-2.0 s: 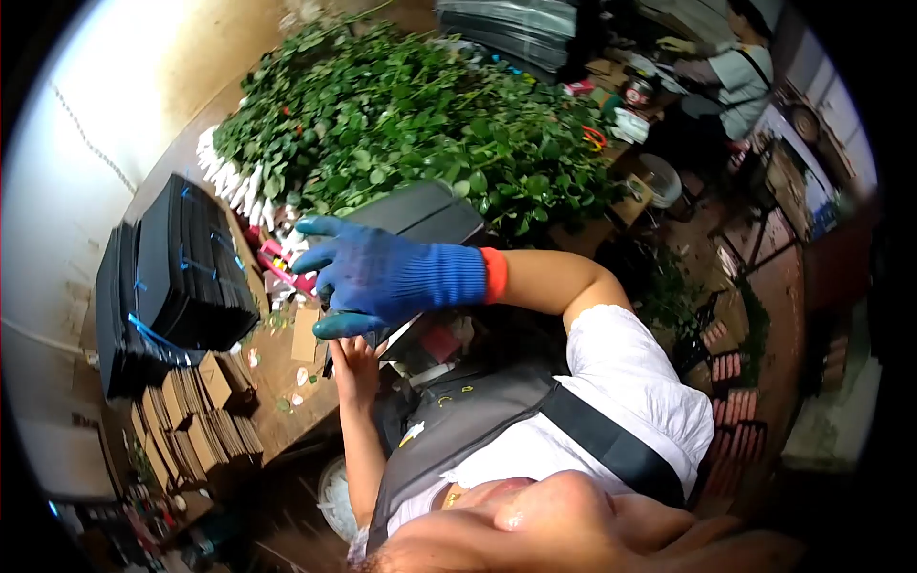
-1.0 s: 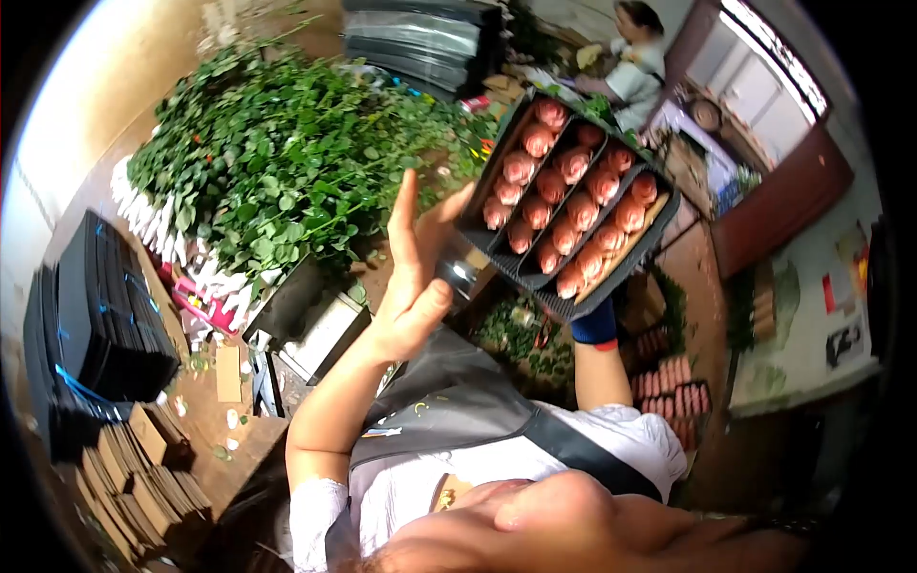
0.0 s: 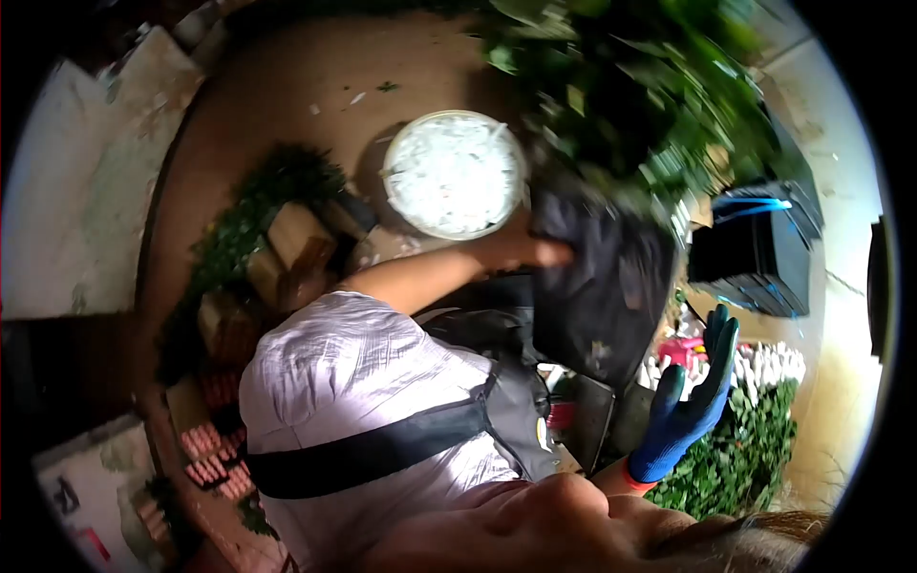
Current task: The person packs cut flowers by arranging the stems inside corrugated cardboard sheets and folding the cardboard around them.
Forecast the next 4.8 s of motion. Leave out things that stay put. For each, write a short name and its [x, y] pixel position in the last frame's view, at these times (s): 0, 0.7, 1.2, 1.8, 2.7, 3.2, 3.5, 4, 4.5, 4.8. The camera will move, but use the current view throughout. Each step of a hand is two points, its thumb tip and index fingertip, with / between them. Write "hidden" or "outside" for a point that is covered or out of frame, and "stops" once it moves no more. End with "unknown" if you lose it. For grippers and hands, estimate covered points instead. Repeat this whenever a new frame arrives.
rose bouquet in black wrapping: [609, 215] [282, 215] [321, 210] hidden hidden hidden hidden hidden hidden hidden
curled corrugated cardboard sheet: hidden hidden hidden hidden [491, 520] [489, 544] outside [557, 570] [700, 521] [633, 469]
left hand: [570, 260]/[587, 219] [263, 226]/[240, 245] [308, 222]/[281, 229] [670, 311]/[680, 303] [567, 465]/[578, 469] [548, 511]/[568, 522] [497, 550]/outside [554, 541]/[553, 553] [664, 493]/[639, 497] [624, 421]/[605, 440]
right hand: [680, 355]/[733, 320] [647, 362]/[658, 347] [639, 407]/[656, 395] [629, 475]/[643, 468] [480, 515]/[481, 513] [477, 548]/[468, 543] outside outside outside [682, 470]/[683, 477]

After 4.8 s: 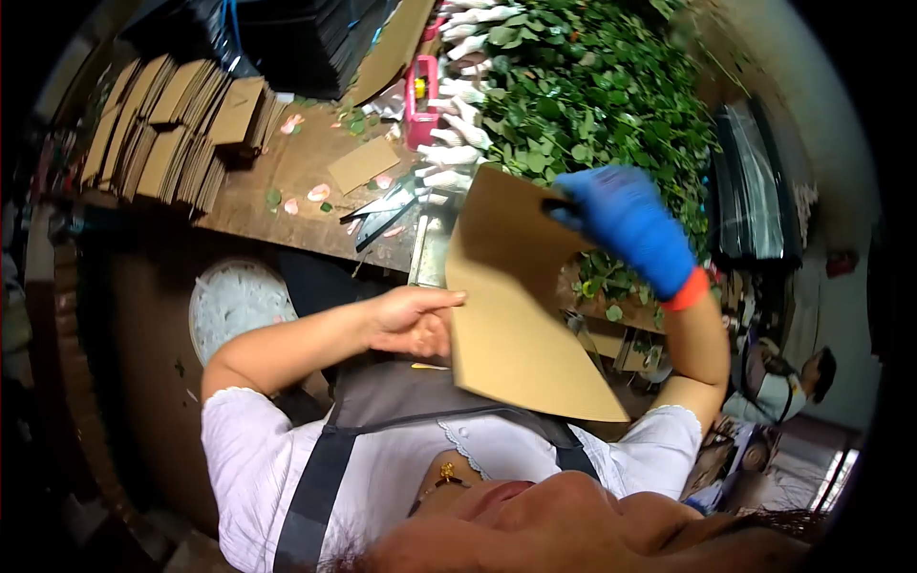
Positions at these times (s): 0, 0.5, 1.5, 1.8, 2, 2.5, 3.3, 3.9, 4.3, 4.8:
curled corrugated cardboard sheet: [516, 301] [475, 257] [480, 226] [474, 226] [472, 227] [469, 229] [465, 229] [478, 233] [481, 231] [478, 223]
small stack of cardboard cards: hidden hidden hidden hidden [100, 152] [104, 144] [290, 202] [295, 175] [294, 182] [283, 188]
single small cardboard card: hidden hidden hidden hidden hidden hidden hidden hidden [298, 175] [323, 163]
left hand: [451, 291]/[464, 330] [461, 285]/[472, 246] [453, 266]/[463, 239] [167, 223]/[168, 222] [102, 187]/[106, 223] [103, 146]/[101, 174] [269, 212]/[250, 224] [297, 187]/[254, 160] [304, 189]/[264, 158] [364, 189]/[312, 150]
right hand: [555, 209]/[570, 202] [499, 209]/[501, 187] [455, 306]/[448, 281] [462, 306]/[446, 280] [464, 305]/[447, 282] [464, 308]/[446, 280] [458, 305]/[444, 280] [466, 292]/[459, 245] [449, 266]/[442, 235] [448, 252]/[441, 215]

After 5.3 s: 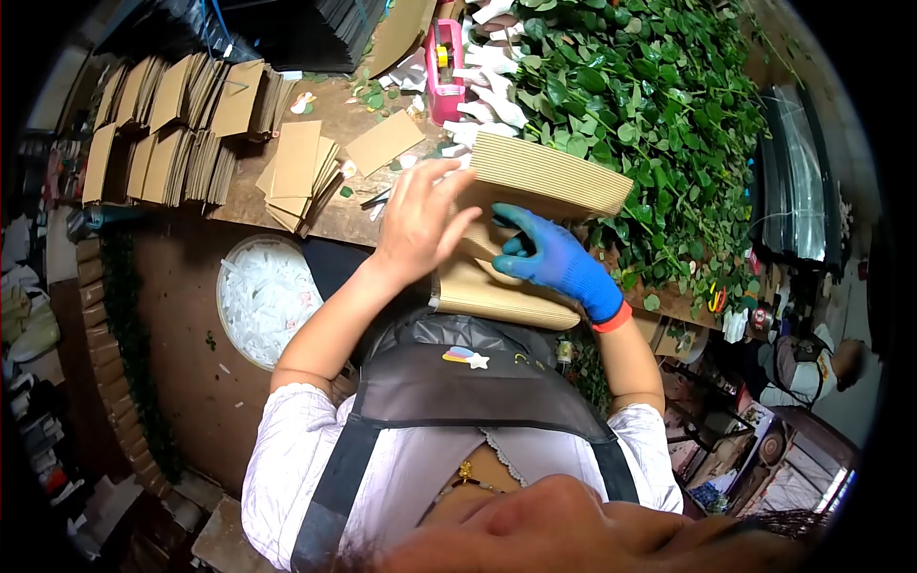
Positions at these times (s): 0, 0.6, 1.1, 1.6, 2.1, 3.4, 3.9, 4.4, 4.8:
single small cardboard card: [466, 222] [489, 239] [484, 248] [488, 250] [492, 252] [490, 231] [490, 231] [490, 231] hidden
leafy rose stem: hidden hidden hidden hidden hidden hidden [620, 184] [638, 88] [585, 259]
left hand: [468, 209]/[468, 169] [464, 247]/[461, 232] [322, 449]/[437, 345] [518, 294]/[532, 253] [467, 268]/[472, 249] [470, 277]/[479, 256] [469, 278]/[482, 261] [472, 275]/[480, 261] [468, 278]/[480, 220]
right hand: [501, 264]/[498, 217] [500, 246]/[491, 226] [486, 232]/[497, 248] [491, 232]/[500, 252] [505, 254]/[520, 256] [633, 272]/[640, 268] [628, 213]/[631, 210] [684, 118]/[692, 94] [631, 264]/[628, 251]

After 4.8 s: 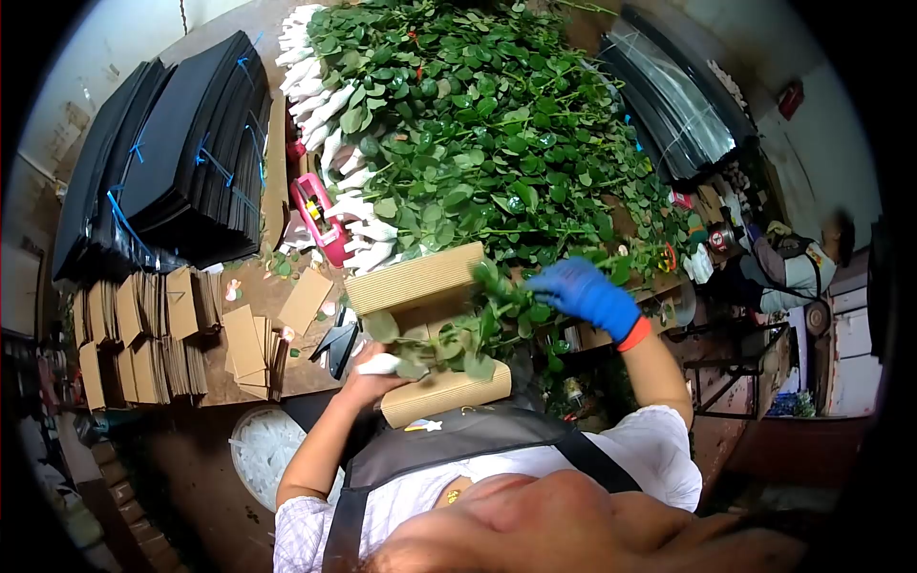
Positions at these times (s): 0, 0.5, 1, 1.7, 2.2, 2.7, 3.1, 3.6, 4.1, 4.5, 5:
leafy rose stem: [494, 318] [500, 329] [506, 326] [505, 327] [510, 330] [506, 330] [506, 329] hidden hidden hidden hidden
leafy rose stem: hidden hidden [494, 124] [479, 27] [452, 36] hidden hidden hidden hidden hidden hidden
leafy rose stem: hidden hidden hidden hidden [504, 111] [472, 42] [472, 42] hidden hidden hidden hidden
leafy rose stem: hidden hidden hidden hidden hidden hidden [509, 123] [503, 313] [495, 326] stops
leafy rose stem: hidden hidden hidden hidden hidden hidden hidden hidden [517, 237] [530, 168] [535, 190]
leafy rose stem: hidden hidden hidden hidden hidden hidden hidden hidden hidden [551, 187] [533, 236]
left hand: [413, 382]/[399, 332] [413, 373]/[418, 353] [413, 363]/[412, 353] [412, 363]/[411, 353] [413, 364]/[412, 355] [413, 365]/[413, 354] [413, 363]/[412, 353] [406, 355]/[390, 324] [409, 352]/[401, 335] [410, 348]/[414, 338] [411, 345]/[409, 336]
right hand: [537, 297]/[527, 289] [474, 175]/[471, 167] [486, 120]/[483, 104] [467, 32]/[470, 23] [530, 113]/[514, 80] [471, 127]/[470, 126] [544, 117]/[540, 92] [540, 309]/[534, 303] [524, 255]/[526, 240] [551, 192]/[551, 174] [555, 188]/[538, 164]

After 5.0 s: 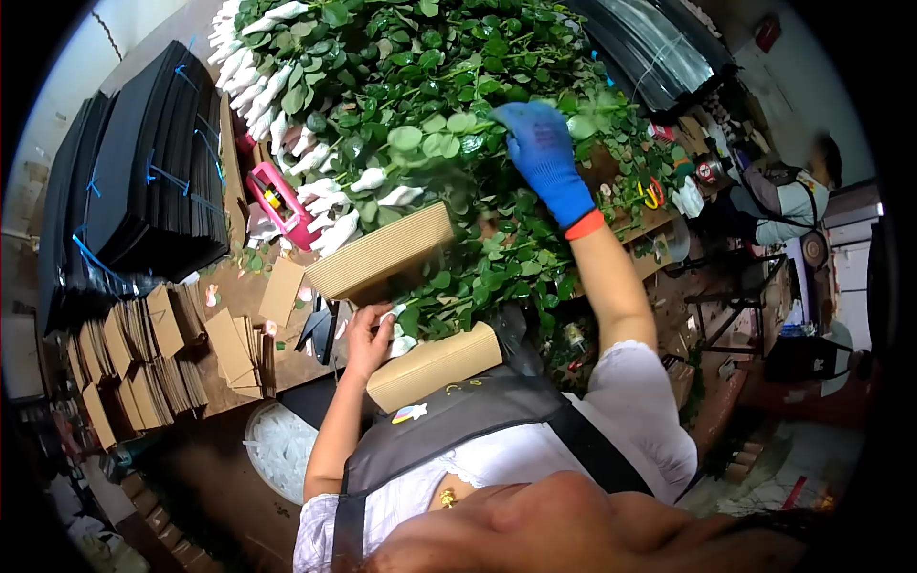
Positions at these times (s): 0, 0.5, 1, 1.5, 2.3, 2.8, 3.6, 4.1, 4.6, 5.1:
leafy rose stem: [494, 136] [481, 268] [479, 279] hidden hidden hidden hidden hidden hidden hidden
leafy rose stem: [502, 186] [502, 186] [506, 180] [467, 266] hidden hidden hidden hidden hidden hidden
white mesh bud sleeves: hidden hidden hidden hidden [391, 328] [374, 328] [373, 331] [342, 337] [325, 345] [378, 348]
left hand: [391, 318]/[388, 309] [393, 319]/[371, 292] [390, 318]/[377, 302] [392, 321]/[379, 304] [392, 314]/[365, 295] [345, 310]/[351, 320] [370, 318]/[357, 324] [349, 336]/[346, 343] [331, 335]/[334, 341] [385, 346]/[385, 344]
right hand: [516, 132]/[493, 108] [498, 259]/[481, 253] [501, 167]/[496, 155] [500, 234]/[475, 227] [421, 289]/[427, 278] [436, 288]/[437, 275] [420, 301]/[422, 274] [421, 318]/[418, 278] [423, 316]/[419, 277] [420, 342]/[425, 329]

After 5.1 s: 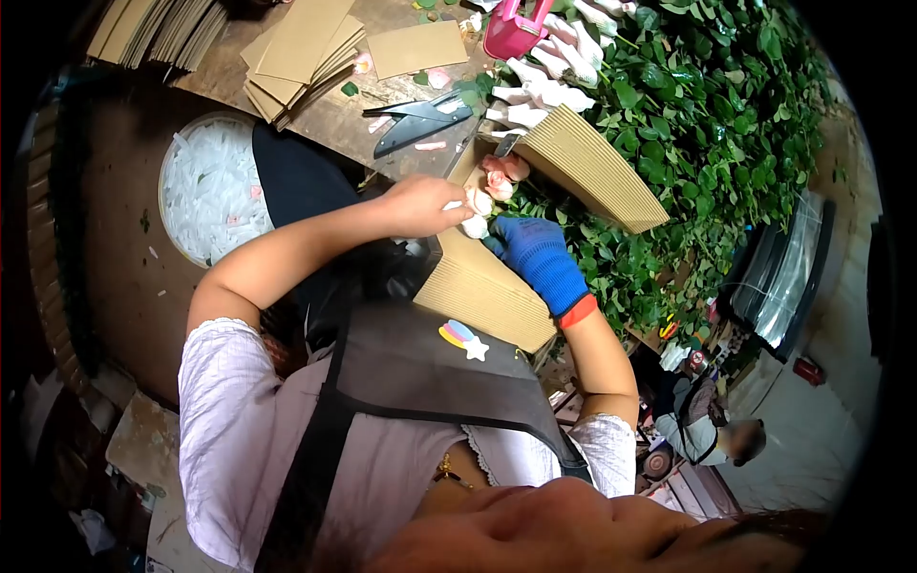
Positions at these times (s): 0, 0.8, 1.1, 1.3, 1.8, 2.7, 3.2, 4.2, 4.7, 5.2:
left hand: [470, 218]/[462, 210] [469, 231]/[471, 157] [464, 230]/[480, 189] [478, 217]/[478, 194] [479, 215]/[485, 170] [484, 198]/[483, 148] [494, 187]/[495, 161] outside outside outside
right hand: [488, 242]/[499, 235] [489, 239]/[499, 236] [497, 225]/[501, 213] [499, 231]/[505, 222] [505, 209]/[511, 208] [511, 194]/[519, 187] [530, 201]/[529, 187] [562, 250]/[568, 215] [564, 235]/[571, 198] [561, 237]/[572, 196]

